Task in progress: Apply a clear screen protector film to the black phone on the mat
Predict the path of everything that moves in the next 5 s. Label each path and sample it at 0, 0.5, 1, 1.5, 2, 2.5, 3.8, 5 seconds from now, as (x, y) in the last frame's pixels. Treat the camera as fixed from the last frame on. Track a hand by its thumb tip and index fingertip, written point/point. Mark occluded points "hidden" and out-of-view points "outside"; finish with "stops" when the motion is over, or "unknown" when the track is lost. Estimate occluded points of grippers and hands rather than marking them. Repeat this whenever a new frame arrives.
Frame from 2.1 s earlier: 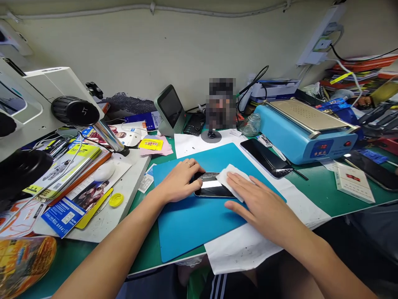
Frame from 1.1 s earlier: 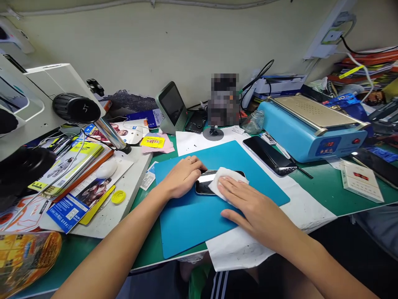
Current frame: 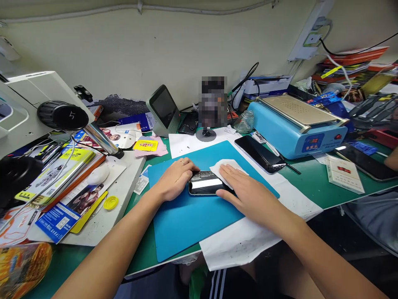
white cleaning wipe: (224, 169) (202, 170) (233, 177) (212, 171) (238, 173) (251, 167) stops
clear screen protector with black border: hidden hidden hidden hidden hidden (200, 184) (195, 183) (217, 141)
left hand: (190, 170)/(200, 171) (188, 169)/(196, 157) (189, 169)/(199, 168) (190, 169)/(198, 173) (189, 169)/(198, 167) (188, 169)/(197, 162) (188, 167)/(196, 165) (188, 166)/(198, 171)
right hand: (216, 192)/(216, 170) (185, 203)/(188, 175) (234, 200)/(229, 178) (204, 194)/(201, 172) (254, 179)/(239, 173) (199, 192)/(196, 175) (191, 196)/(192, 179) (230, 144)/(229, 120)

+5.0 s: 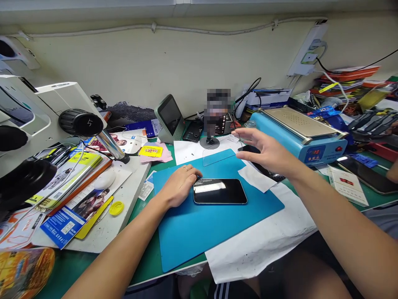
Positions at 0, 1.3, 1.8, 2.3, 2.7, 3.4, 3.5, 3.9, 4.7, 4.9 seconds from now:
white cleaning wipe: (256, 177) (243, 189) (240, 190) (237, 190) (228, 189) (226, 189) (230, 189) (247, 199) (243, 202) (256, 187)
clear screen protector with black border: (222, 150) (223, 160) stops
left hand: (193, 174)/(203, 179) (196, 174)/(203, 181) (196, 174)/(203, 182) (196, 174)/(203, 182) (197, 174)/(203, 181) (194, 173)/(200, 168) (193, 173)/(200, 168) (195, 173)/(202, 169) (197, 172)/(203, 174) (197, 172)/(203, 175)
right hand: (236, 154)/(234, 131) (232, 218)/(233, 183) (231, 216)/(230, 183) (228, 215)/(229, 183) (215, 217)/(218, 183) (216, 212)/(215, 182) (222, 213)/(222, 183) (247, 214)/(235, 198) (249, 190)/(244, 179) (265, 181)/(258, 178)

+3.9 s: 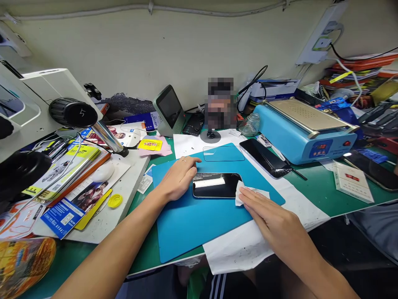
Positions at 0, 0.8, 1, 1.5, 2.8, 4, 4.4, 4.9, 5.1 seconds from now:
white cleaning wipe: (248, 194) (244, 197) (257, 182) (278, 205) (256, 202) (239, 196) (240, 195) (239, 190) (241, 194)
left hand: (194, 166)/(202, 163) (196, 166)/(203, 168) (197, 166)/(203, 169) stops
right hand: (247, 209)/(235, 192) (250, 185)/(245, 173) (267, 176)/(260, 173) (287, 189)/(274, 189) (259, 192)/(258, 197) (227, 227)/(227, 191) (225, 227)/(228, 193) (226, 215)/(228, 189) (226, 218)/(229, 192)

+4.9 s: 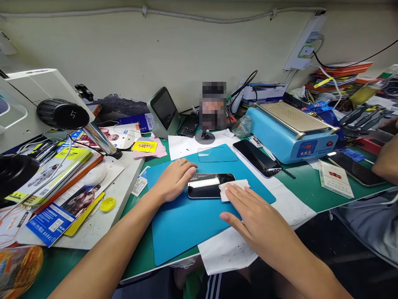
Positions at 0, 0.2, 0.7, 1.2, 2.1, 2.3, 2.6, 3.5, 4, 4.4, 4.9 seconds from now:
white cleaning wipe: (231, 189) (233, 193) (234, 190) (236, 187) (228, 178) (228, 177) (230, 177) (229, 178) (228, 180) (230, 176) (230, 175)
left hand: (194, 166)/(199, 171) (194, 166)/(199, 171) (197, 170)/(199, 174) (195, 169)/(196, 177) (198, 192)/(194, 170) (199, 192)/(194, 170) (201, 198)/(195, 172) (203, 202)/(196, 173) (203, 199)/(197, 174) (204, 196)/(197, 173) (204, 194)/(197, 169)
right hand: (220, 214)/(222, 188) (220, 217)/(222, 192) (220, 215)/(223, 189) (221, 210)/(225, 184) (232, 194)/(218, 178) (233, 194)/(220, 178) (234, 193)/(222, 179) (234, 194)/(220, 179) (233, 197)/(220, 179) (237, 193)/(223, 176) (238, 195)/(223, 177)

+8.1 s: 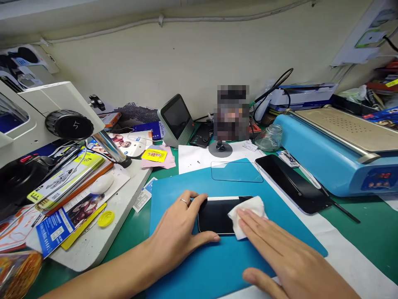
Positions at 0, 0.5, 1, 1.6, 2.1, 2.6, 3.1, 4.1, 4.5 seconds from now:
white cleaning wipe: (246, 214) (223, 208) (244, 214) (241, 222) (241, 221) (231, 216) (228, 226) (223, 218) (226, 216)
left hand: (216, 235)/(208, 196) (219, 234)/(209, 197) (226, 235)/(210, 188) (212, 221)/(210, 190) (208, 220)/(209, 190) (220, 233)/(214, 199) (212, 224)/(215, 201) (213, 226)/(216, 202) (214, 227)/(215, 199)
right hand: (240, 268)/(239, 214) (219, 257)/(215, 213) (214, 263)/(217, 215) outside/(214, 226) (211, 285)/(211, 227) (219, 279)/(219, 219) (217, 291)/(211, 221) (206, 278)/(207, 215) (208, 267)/(210, 214)

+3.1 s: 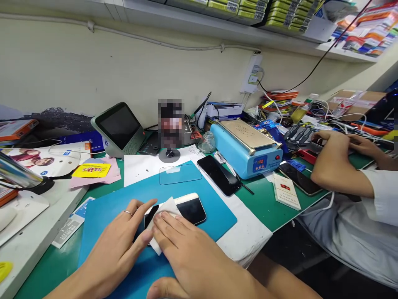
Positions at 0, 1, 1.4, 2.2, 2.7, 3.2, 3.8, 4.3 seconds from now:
white cleaning wipe: (163, 221) (159, 215) (165, 213) (192, 202) (196, 197) (176, 196) (169, 204) (186, 207)
left hand: (149, 224)/(157, 202) (149, 226)/(157, 203) (147, 226)/(157, 200) (154, 228)/(156, 200) stops
right hand: (145, 284)/(148, 222) (135, 278)/(146, 217) (143, 267)/(151, 216) (180, 233)/(183, 200) (183, 234)/(188, 200) (156, 249)/(165, 201) (147, 265)/(154, 209) (170, 250)/(174, 216)

